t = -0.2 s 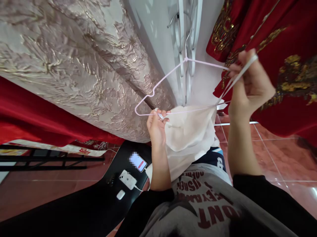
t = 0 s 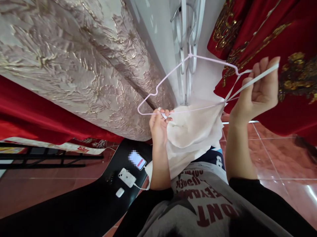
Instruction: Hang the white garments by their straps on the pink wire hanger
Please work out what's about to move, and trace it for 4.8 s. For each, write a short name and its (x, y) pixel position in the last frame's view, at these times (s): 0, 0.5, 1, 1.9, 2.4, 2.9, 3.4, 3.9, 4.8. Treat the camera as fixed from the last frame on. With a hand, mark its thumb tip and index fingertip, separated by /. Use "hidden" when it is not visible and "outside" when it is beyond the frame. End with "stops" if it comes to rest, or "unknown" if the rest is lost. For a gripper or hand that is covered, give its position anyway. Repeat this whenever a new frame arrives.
white strappy camisole: (191, 133) (194, 134) (182, 137) (182, 137) (194, 134) (184, 136) (185, 138) (187, 134) (184, 137)
left hand: (159, 108)/(162, 113) (159, 108)/(163, 114) (151, 117)/(150, 113) (150, 108)/(152, 107) (151, 108)/(155, 112) (156, 109)/(162, 109) (120, 107)/(129, 96) (157, 109)/(160, 113) (154, 109)/(158, 114)
right hand: (250, 77)/(270, 52) (269, 94)/(277, 83) (205, 104)/(193, 108) (192, 115)/(188, 110) (254, 85)/(257, 74) (192, 110)/(188, 102) (193, 113)/(187, 107) (206, 111)/(206, 100) (209, 103)/(207, 104)

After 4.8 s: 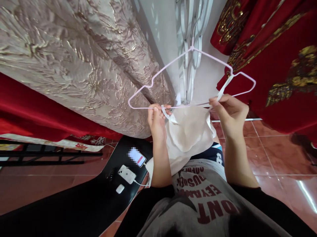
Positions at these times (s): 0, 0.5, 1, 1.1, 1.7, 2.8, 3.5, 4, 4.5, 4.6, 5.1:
pink wire hanger: (192, 78) (197, 77) (194, 78) (193, 78) (196, 76) (197, 77) (194, 77) (193, 77) (195, 76) (198, 72) (196, 75)
white strappy camisole: (187, 134) (193, 132) (196, 133) (195, 132) (191, 133) (184, 135) (197, 132) (194, 131) (190, 131) (187, 131) (184, 133)
left hand: (156, 105)/(160, 111) (161, 107)/(164, 112) (157, 105)/(158, 110) (157, 105)/(159, 110) (163, 105)/(165, 111) (152, 88)/(144, 88) (145, 101)/(151, 106) (144, 100)/(149, 106) (160, 104)/(163, 107) (165, 106)/(169, 110) (123, 101)/(128, 89)
right hand: (214, 99)/(211, 101) (253, 78)/(274, 52) (254, 92)/(252, 83) (256, 91)/(260, 75) (203, 109)/(200, 100) (202, 113)/(197, 108) (260, 74)/(257, 68) unknown

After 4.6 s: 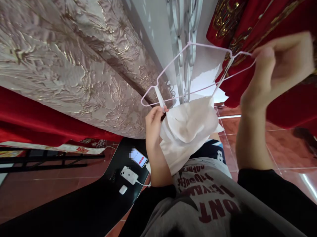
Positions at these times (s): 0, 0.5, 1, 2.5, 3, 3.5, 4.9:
pink wire hanger: (193, 70) (191, 73) (185, 75) (188, 75) (190, 75) (193, 75) (190, 71)
white strappy camisole: (186, 130) (182, 133) (188, 131) (180, 135) (182, 134) (185, 135) (184, 132)
left hand: (162, 107)/(166, 111) (117, 104)/(122, 91) (160, 102)/(165, 109) (139, 114)/(138, 111) (147, 104)/(139, 93) (150, 96)/(144, 95) (157, 108)/(161, 107)
right hand: (271, 46)/(250, 57) (188, 107)/(184, 101) (201, 107)/(203, 93) (196, 106)/(193, 108) (195, 108)/(195, 106) (196, 110)/(194, 106) (192, 107)/(188, 103)

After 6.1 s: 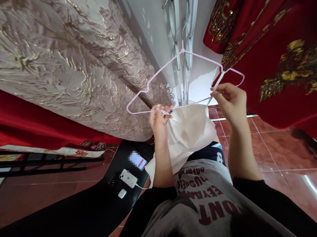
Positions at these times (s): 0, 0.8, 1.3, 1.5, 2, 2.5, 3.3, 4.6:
pink wire hanger: (184, 78) (193, 76) (189, 78) (192, 77) (192, 78) (191, 76) (189, 74) (184, 79)
white strappy camisole: (187, 133) (191, 133) (177, 138) (179, 137) (183, 136) (191, 132) (184, 134) (187, 133)
left hand: (159, 105)/(163, 109) (166, 106)/(169, 109) (133, 116)/(131, 114) (139, 109)/(134, 103) (144, 96)/(146, 101) (149, 106)/(152, 110) (157, 108)/(161, 107) (157, 107)/(164, 112)
right hand: (213, 93)/(211, 89) (203, 106)/(200, 102) (194, 113)/(190, 106) (197, 112)/(194, 106) (196, 110)/(192, 106) (209, 100)/(207, 90) (188, 111)/(182, 100) (213, 96)/(213, 90)

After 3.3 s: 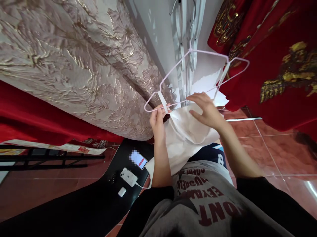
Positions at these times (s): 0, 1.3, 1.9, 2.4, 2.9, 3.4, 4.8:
pink wire hanger: (193, 75) (189, 80) (191, 78) (194, 78) (194, 81) (195, 79) (196, 78)
white strappy camisole: (186, 134) (190, 134) (198, 130) (187, 135) (183, 138) (183, 135) (187, 135)
left hand: (161, 108)/(165, 108) (161, 107)/(167, 112) (159, 106)/(165, 113) (168, 113)/(164, 109) unknown
right hand: (191, 112)/(185, 101) (217, 98)/(216, 91) (290, 66)/(311, 51) (194, 108)/(193, 109) (195, 110)/(196, 111) (195, 113)/(194, 113) (194, 109)/(188, 107)

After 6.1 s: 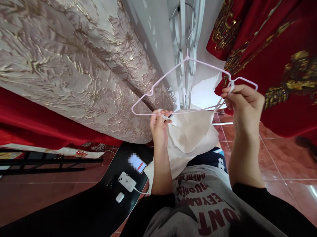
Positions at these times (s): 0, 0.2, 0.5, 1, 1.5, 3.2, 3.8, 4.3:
white strappy camisole: (189, 138) (193, 135) (198, 135) (184, 140) (184, 141) (188, 137) (184, 137) (181, 139)
left hand: (161, 109)/(163, 113) (163, 111)/(164, 114) (164, 111)/(166, 114) (145, 120)/(139, 114) (157, 101)/(156, 98) (146, 110)/(149, 113) (160, 113)/(163, 112) (111, 115)/(124, 101)
right hand: (226, 91)/(222, 91) (265, 66)/(277, 52) (273, 99)/(273, 97) (207, 111)/(196, 114) (200, 113)/(195, 112) (229, 61)/(228, 83) (188, 109)/(183, 108) (195, 110)/(189, 108)

